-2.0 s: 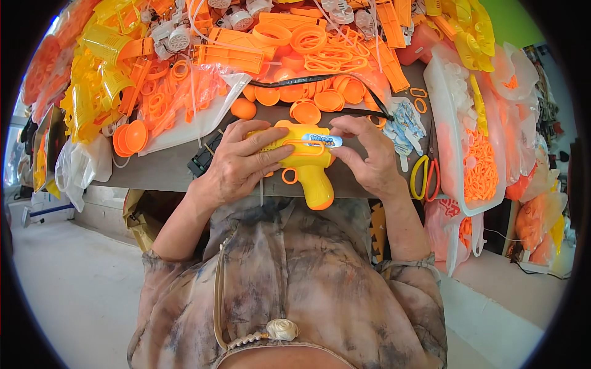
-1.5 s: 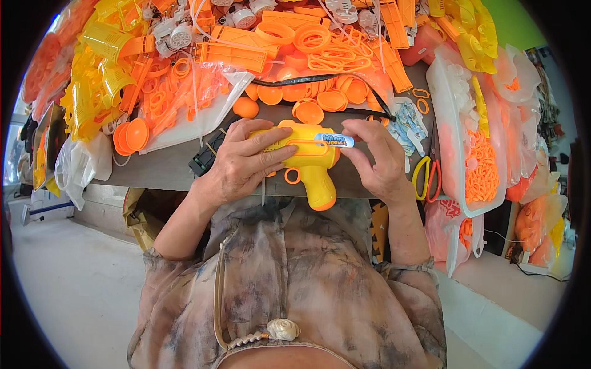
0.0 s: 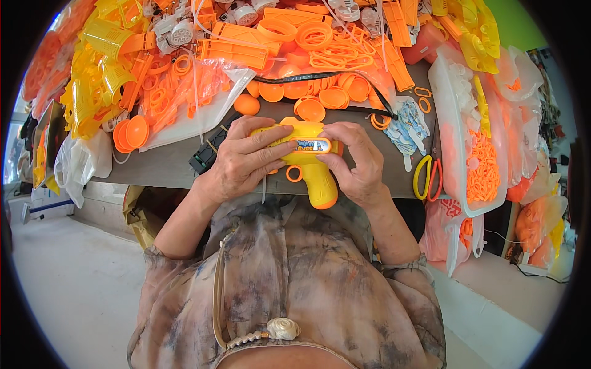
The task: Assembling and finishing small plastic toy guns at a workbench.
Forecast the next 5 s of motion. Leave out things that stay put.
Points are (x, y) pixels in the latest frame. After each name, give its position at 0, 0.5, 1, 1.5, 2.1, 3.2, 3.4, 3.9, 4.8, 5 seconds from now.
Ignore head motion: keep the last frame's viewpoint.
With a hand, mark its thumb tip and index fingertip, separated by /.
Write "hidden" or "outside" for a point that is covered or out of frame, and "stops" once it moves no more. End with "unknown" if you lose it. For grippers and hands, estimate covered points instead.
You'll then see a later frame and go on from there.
assembled yellow toy gun: (305, 152) (305, 151) (305, 150) (313, 153) (216, 209) hidden hidden hidden hidden hidden
blue and white logo sticker: (312, 145) (310, 144) (309, 144) (317, 158) (223, 228) hidden hidden hidden hidden hidden
right hand: (322, 153)/(328, 130) (324, 156)/(332, 134) (328, 170)/(327, 140) (338, 149)/(335, 119) (230, 222)/(218, 171) (301, 186)/(291, 170) (319, 175)/(312, 157) outside outside outside

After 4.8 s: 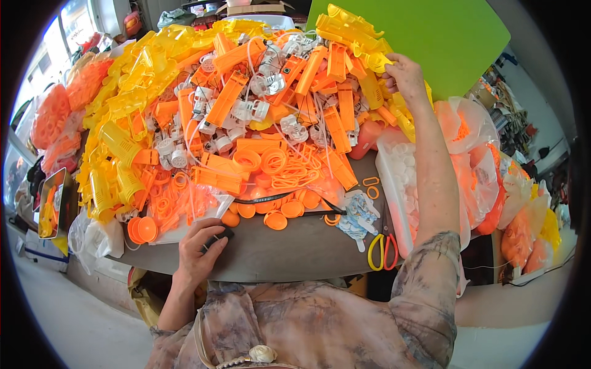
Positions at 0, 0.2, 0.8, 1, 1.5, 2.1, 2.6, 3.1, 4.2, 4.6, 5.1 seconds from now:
yellow toy gun shell half: (358, 42) (358, 42) (371, 33) (368, 34) (286, 205) (276, 235) (270, 244) stops
orange battery holder: (218, 180) (218, 180) (218, 180) (218, 180) (218, 180) (218, 180) (218, 180) (207, 175) (185, 153) (188, 176) (257, 152)
white motor pump with tube: hidden hidden hidden hidden hidden hidden hidden (178, 157) (163, 164) (171, 174) (214, 154)
left hand: (223, 243)/(221, 231) (221, 239)/(219, 226) (220, 232)/(218, 220) (222, 234)/(219, 222) (232, 248)/(231, 226) (268, 266)/(269, 249) (240, 248)/(234, 235) (180, 195)/(174, 184) (165, 180)/(163, 174) (153, 179)/(175, 173) (205, 164)/(216, 157)
right hand: (385, 66)/(385, 56) (388, 64)/(387, 55) (407, 36)/(405, 39) (401, 39)/(403, 42) (336, 175)/(327, 166) (306, 213)/(304, 205) (226, 174)/(227, 169) (229, 174)/(228, 171) (203, 139)/(204, 132) (218, 151)/(213, 148) (288, 125)/(290, 115)

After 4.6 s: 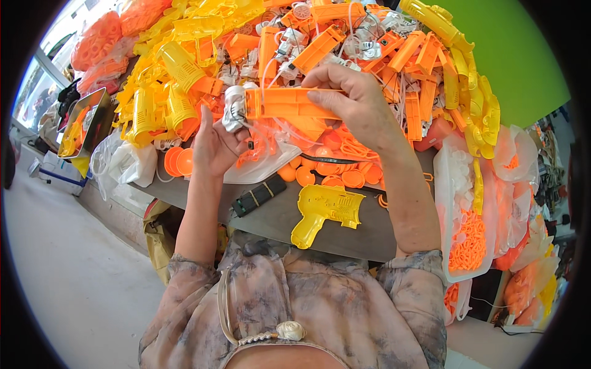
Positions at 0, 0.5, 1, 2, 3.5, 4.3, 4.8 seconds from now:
yellow toy gun shell half: (322, 207) (322, 207) (322, 207) (322, 207) (322, 207) (324, 220) (322, 220)
orange battery holder: (291, 102) (343, 107) (362, 152) stops
white motor pump with tube: (235, 108) (286, 100) (298, 105) (311, 105) (332, 183) (330, 182) (345, 181)
left hand: (212, 109)/(240, 109) (280, 105)/(293, 102) (298, 112)/(309, 110) (320, 115)/(322, 113) (335, 199)/(331, 193) (333, 197)/(329, 193) (341, 199)/(341, 182)
right hand: (313, 92)/(306, 88) (374, 94)/(378, 85) (327, 139)/(327, 141) (341, 148)/(346, 145) (347, 207)/(349, 212) (338, 211)/(344, 215) (335, 213)/(344, 201)

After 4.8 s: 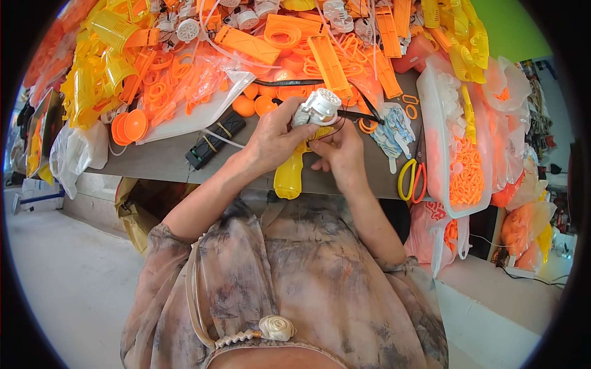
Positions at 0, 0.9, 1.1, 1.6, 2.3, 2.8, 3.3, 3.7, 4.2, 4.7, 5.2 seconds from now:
yellow toy gun shell half: (295, 155) (306, 144) stops
orange battery holder: (329, 65) (329, 65) (329, 65) (356, 103) (344, 100) (291, 140) (292, 144) (292, 141) (291, 137) (289, 151) (292, 154)
white motor pump with tube: (318, 109) (325, 126) (337, 128) (348, 133) (352, 140) (345, 131) (342, 139) (339, 141) stops
left hand: (315, 128)/(312, 108) (313, 146)/(311, 118) (309, 147)/(310, 112) (338, 94)/(350, 87) (325, 107)/(335, 103) (287, 160)/(299, 125) (293, 156)/(304, 130) (299, 147)/(299, 129) (297, 143)/(290, 130) (307, 135)/(296, 125) (301, 142)/(302, 128)
right hand: (311, 146)/(319, 131) (336, 149)/(345, 128) (335, 131)/(344, 111) (359, 133)/(361, 113) (369, 142)/(364, 116) (356, 127)/(361, 117) (351, 140)/(359, 128) (344, 143)/(355, 130) (340, 142)/(350, 129) stops

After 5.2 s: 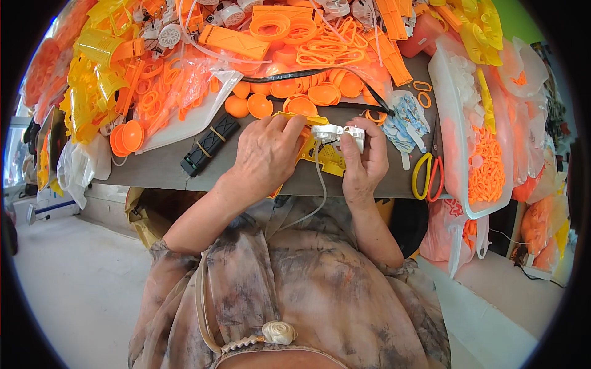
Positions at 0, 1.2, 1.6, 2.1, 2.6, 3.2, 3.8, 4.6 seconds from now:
yellow toy gun shell half: (303, 148) (301, 147) (293, 143) (293, 146) (292, 153) (290, 158) (287, 122) (278, 122)
orange battery holder: (288, 155) (285, 154) (269, 133) hidden hidden (241, 181) (256, 155) (249, 157)
white motor pump with tube: (338, 135) (337, 135) (310, 122) (302, 120) (307, 123) (302, 135) (278, 100) (274, 97)
left hand: (300, 141)/(299, 125) (292, 136)/(294, 124) (289, 130)/(286, 111) (287, 137)/(286, 133) (289, 133)/(297, 114) (277, 136)/(294, 107) (270, 119)/(272, 80) (265, 119)/(269, 81)
right hand: (344, 137)/(354, 122) (347, 135)/(354, 126) (322, 111)/(323, 100) (297, 115)/(306, 95) (298, 123)/(306, 95) (303, 180)/(312, 123) (294, 142)/(303, 75) (279, 141)/(297, 73)

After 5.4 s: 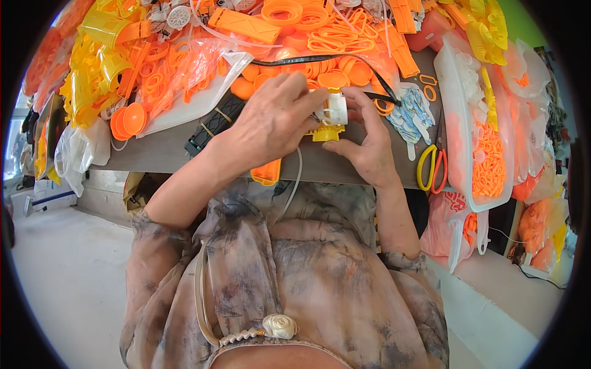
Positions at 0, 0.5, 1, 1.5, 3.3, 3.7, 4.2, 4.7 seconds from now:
yellow toy gun shell half: (309, 127) (295, 122) (297, 116) (291, 116) stops
orange battery holder: (269, 163) (271, 139) (281, 136) stops
scissors with yellow and red handles: (434, 157) (434, 157) (434, 157) (435, 157) (343, 227) (364, 230) (438, 169) (432, 152)
short clear tube piece: hidden hidden hidden hidden (310, 216) (319, 216) (114, 117) hidden
left hand: (312, 124)/(323, 95) (283, 127)/(291, 102) (285, 124)/(297, 102) (293, 225)/(297, 212) (317, 199)/(319, 203) (317, 221)/(319, 219) (113, 121)/(112, 116) (72, 148)/(69, 144)
right hand: (324, 144)/(343, 89) (308, 204)/(303, 182) (328, 249)/(323, 233) (436, 177)/(447, 161) (335, 241)/(341, 212) (350, 230)/(358, 205) (437, 169)/(449, 161) (435, 159)/(444, 145)

